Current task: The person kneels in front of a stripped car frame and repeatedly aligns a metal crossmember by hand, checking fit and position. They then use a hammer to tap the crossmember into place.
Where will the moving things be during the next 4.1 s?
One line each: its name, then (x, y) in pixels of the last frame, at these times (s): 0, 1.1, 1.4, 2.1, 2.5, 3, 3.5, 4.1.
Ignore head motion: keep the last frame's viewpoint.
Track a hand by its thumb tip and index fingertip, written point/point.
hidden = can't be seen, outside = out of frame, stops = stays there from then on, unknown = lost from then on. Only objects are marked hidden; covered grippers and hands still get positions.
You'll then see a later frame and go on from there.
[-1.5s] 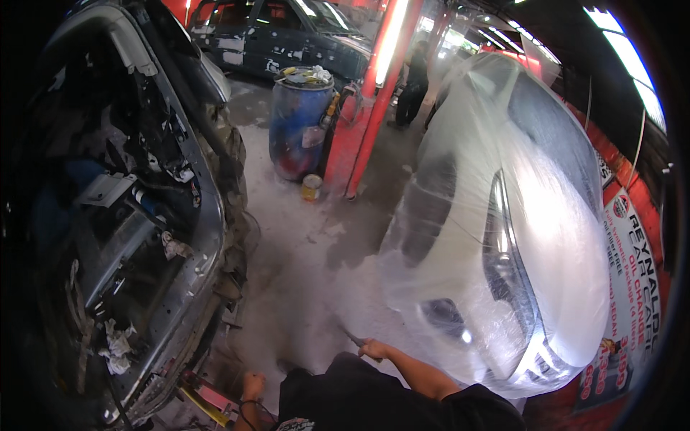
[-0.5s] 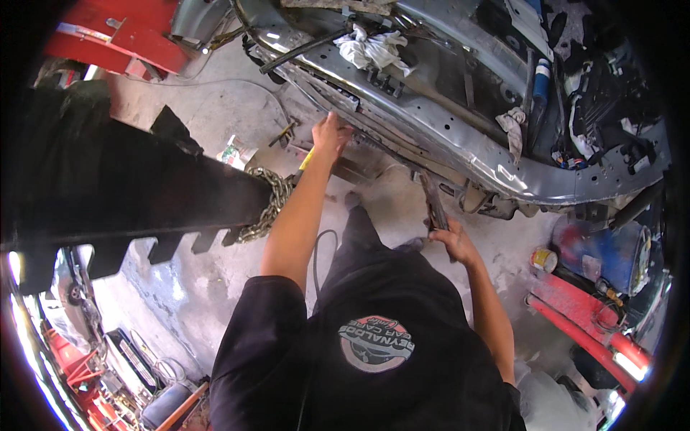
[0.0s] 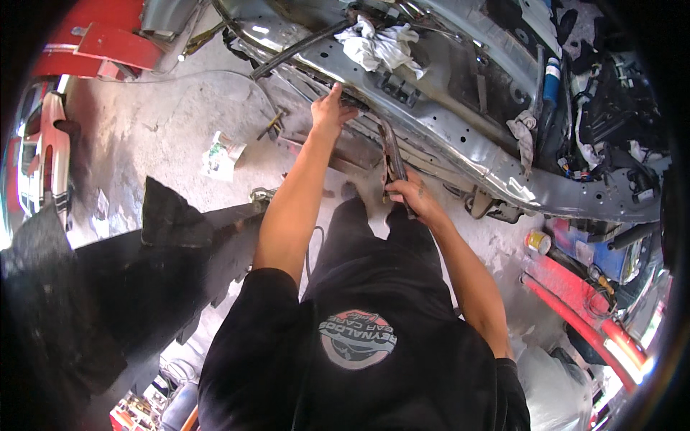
metal locking clamp pliers: (394, 159) (374, 150) (374, 150) (377, 156) (385, 155) (398, 161) (394, 162) (379, 150)
left hand: (335, 83)/(343, 94) (342, 86)/(346, 96) (341, 85)/(344, 96) (344, 86)/(345, 96) (341, 87)/(346, 95) (341, 100)/(345, 106) (338, 98)/(343, 101) (341, 85)/(344, 96)
right hand: (389, 189)/(384, 175) (366, 172)/(364, 157) (364, 173)/(361, 158) (370, 183)/(367, 158) (381, 182)/(376, 159) (395, 189)/(388, 165) (392, 192)/(388, 171) (377, 175)/(369, 155)

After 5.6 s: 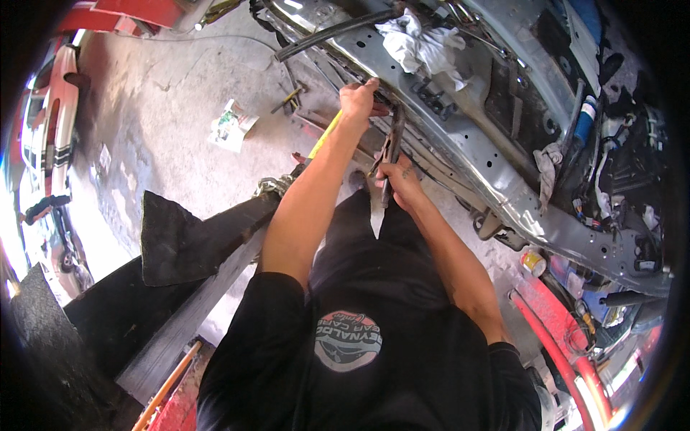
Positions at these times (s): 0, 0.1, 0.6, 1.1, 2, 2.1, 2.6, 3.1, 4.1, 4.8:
right hand: (379, 171)/(378, 155) (378, 170)/(377, 157) (381, 158)/(382, 144) (383, 158)/(383, 144) (383, 162)/(383, 143) (382, 162)/(383, 144) (381, 154)/(382, 144) (384, 156)/(380, 148) (383, 154)/(378, 148) (380, 151)/(377, 148)

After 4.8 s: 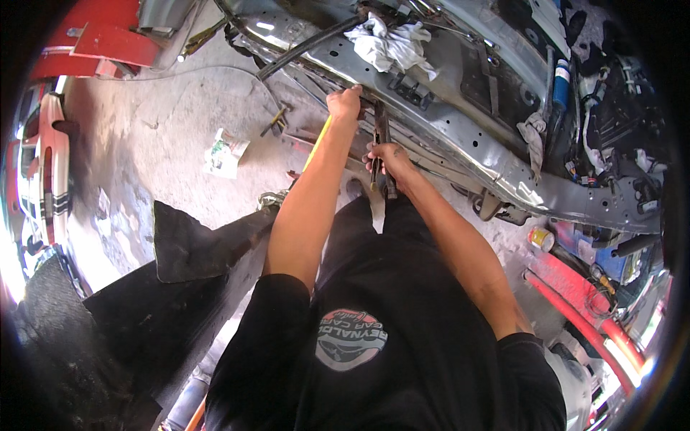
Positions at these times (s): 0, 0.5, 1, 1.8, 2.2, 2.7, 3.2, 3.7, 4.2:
left hand: (357, 87)/(356, 93) (358, 86)/(355, 92) (352, 100)/(362, 109) (394, 187)/(367, 159) (375, 166)/(365, 154) (345, 75)/(348, 87) (345, 81)/(347, 90) stops
right hand: (370, 152)/(367, 150) (367, 148)/(366, 155) (368, 150)/(368, 159) (367, 154)/(367, 162) (368, 152)/(366, 158) (368, 148)/(369, 156) (370, 156)/(368, 154) (359, 155)/(363, 151) (352, 149)/(355, 153)

